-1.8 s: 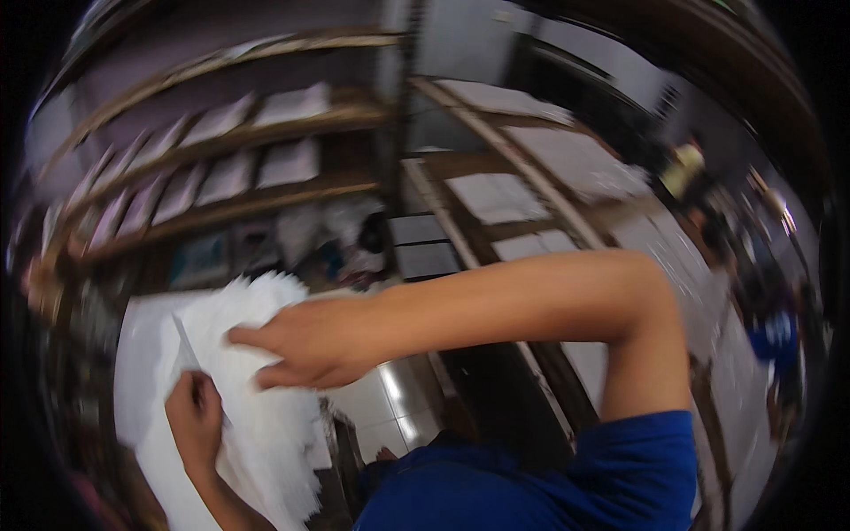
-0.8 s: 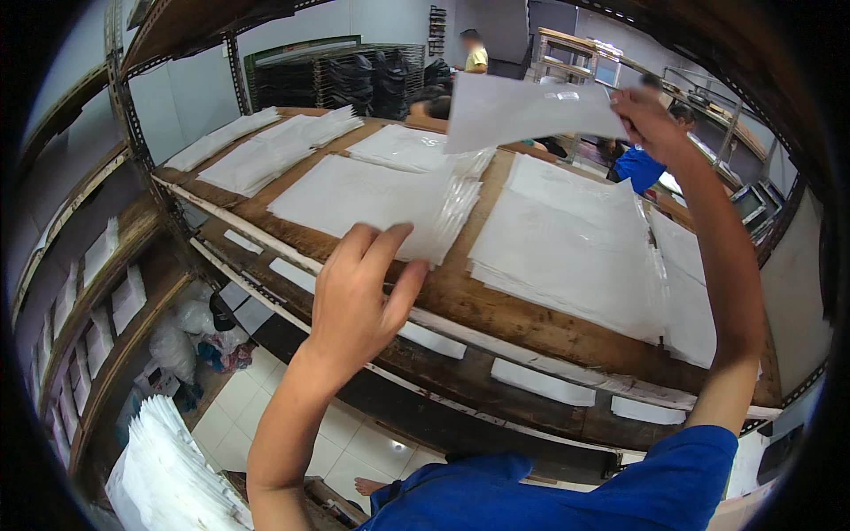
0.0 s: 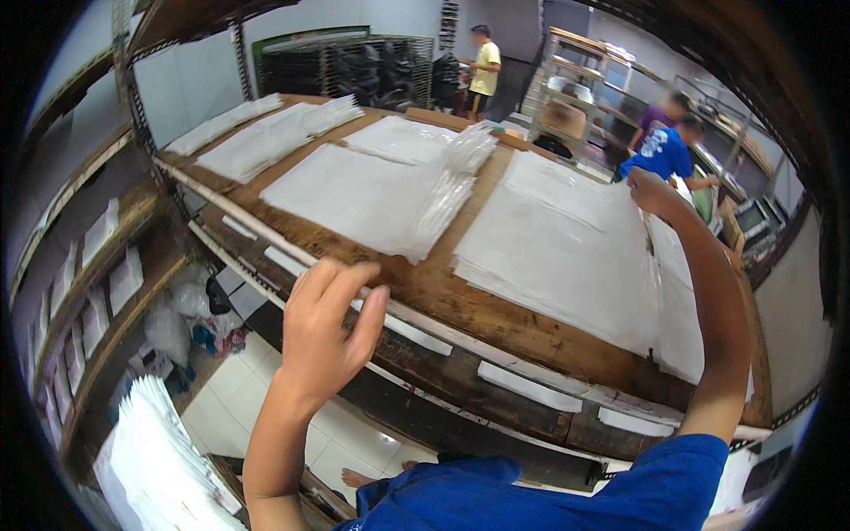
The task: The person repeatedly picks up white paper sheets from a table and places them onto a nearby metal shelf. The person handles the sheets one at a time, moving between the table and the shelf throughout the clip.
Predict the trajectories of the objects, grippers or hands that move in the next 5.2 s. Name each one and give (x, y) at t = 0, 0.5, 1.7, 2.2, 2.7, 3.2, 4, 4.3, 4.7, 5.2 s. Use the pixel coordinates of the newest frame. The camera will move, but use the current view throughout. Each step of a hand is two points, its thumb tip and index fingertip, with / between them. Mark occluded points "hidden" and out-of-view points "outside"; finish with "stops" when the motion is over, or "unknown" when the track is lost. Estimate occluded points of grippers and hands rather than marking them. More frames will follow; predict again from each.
white printed sheet: hidden hidden (161, 518) (187, 469) (240, 382) (267, 366) (544, 196) (592, 260) (596, 260) hidden
left hand: (372, 299)/(367, 280) (217, 482)/(217, 482) (163, 525)/(158, 520) (184, 482)/(175, 473) (191, 407)/(203, 387) (190, 419)/(187, 398) (220, 406)/(235, 391) (229, 400)/(244, 393) (233, 407)/(246, 400) (198, 451)/(207, 444)
right hand: (633, 189)/(631, 183) (317, 162)/(305, 154) (154, 445)/(143, 431) (129, 438)/(134, 438) (186, 356)/(178, 354) (201, 339)/(197, 338) (622, 163)/(617, 145) (659, 282)/(658, 268) (662, 272)/(663, 264) (398, 366)/(400, 350)

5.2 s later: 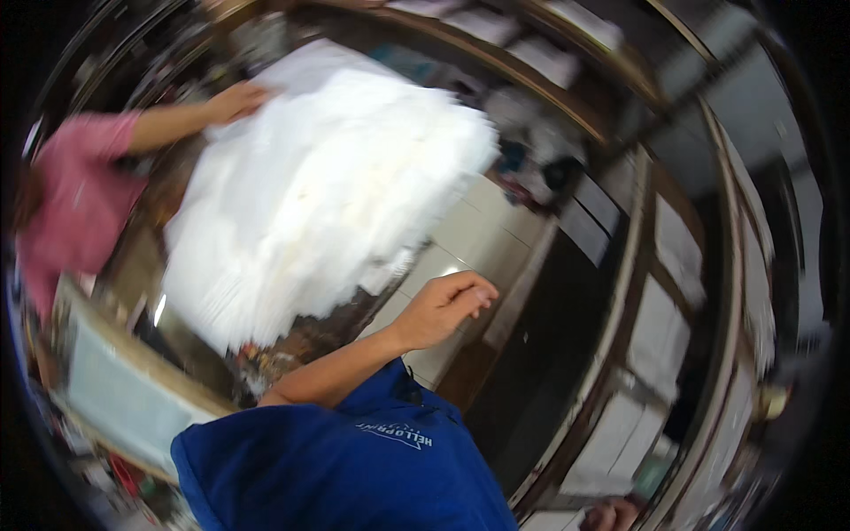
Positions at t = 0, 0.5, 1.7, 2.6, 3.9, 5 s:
white printed sheet: hidden hidden (404, 259) (484, 376) hidden outside
left hand: (478, 289)/(487, 296) (350, 138)/(339, 118) (465, 407)/(475, 399) (469, 342)/(497, 340) (388, 370)/(387, 366) (410, 395)/(405, 398)
right hand: (603, 519)/(607, 504) (522, 334)/(523, 339) (471, 292)/(465, 285) (525, 444)/(523, 441) unknown

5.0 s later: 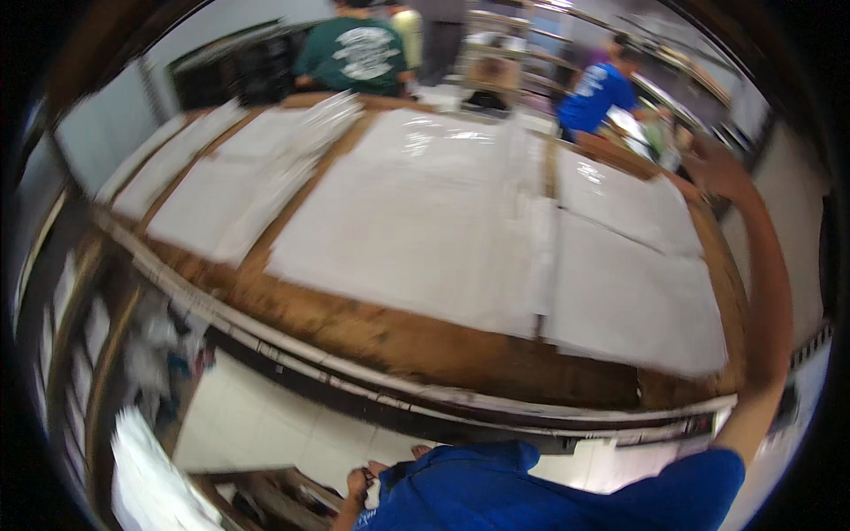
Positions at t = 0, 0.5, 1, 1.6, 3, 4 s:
white printed sheet: hidden hidden hidden hidden (161, 435) (663, 291)
left hand: (365, 468)/(372, 471) (379, 461)/(380, 462) (322, 469)/(327, 466) (225, 504)/(230, 498) (196, 460)/(190, 455) (322, 429)/(324, 426)

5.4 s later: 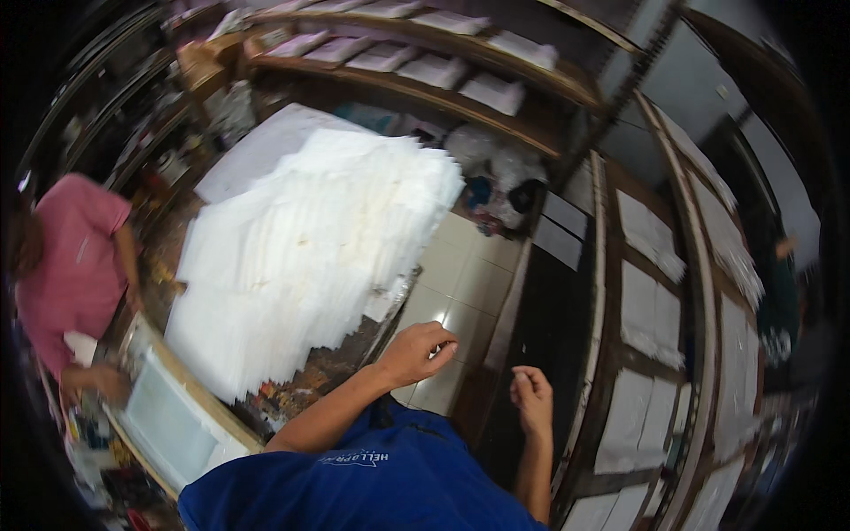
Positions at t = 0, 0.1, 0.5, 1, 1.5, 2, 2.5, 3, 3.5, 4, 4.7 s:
white printed sheet: hidden hidden hidden hidden hidden (233, 237) (446, 258) (507, 418) outside outside outside
left hand: (454, 349)/(453, 346) (429, 335)/(429, 331) (390, 336)/(386, 333) (390, 320)/(386, 314) (260, 213)/(248, 213) (265, 215)/(262, 216) (458, 318)/(467, 302) (484, 426)/(493, 419) (459, 429)/(456, 424) (397, 471)/(391, 468) (415, 473)/(414, 467)
right hand: (520, 377)/(515, 374) (488, 360)/(483, 361) (464, 375)/(467, 382) (488, 345)/(492, 346) (487, 351)/(488, 352) (486, 362)/(488, 363) (492, 326)/(495, 304) (526, 443)/(530, 433) outside outside outside

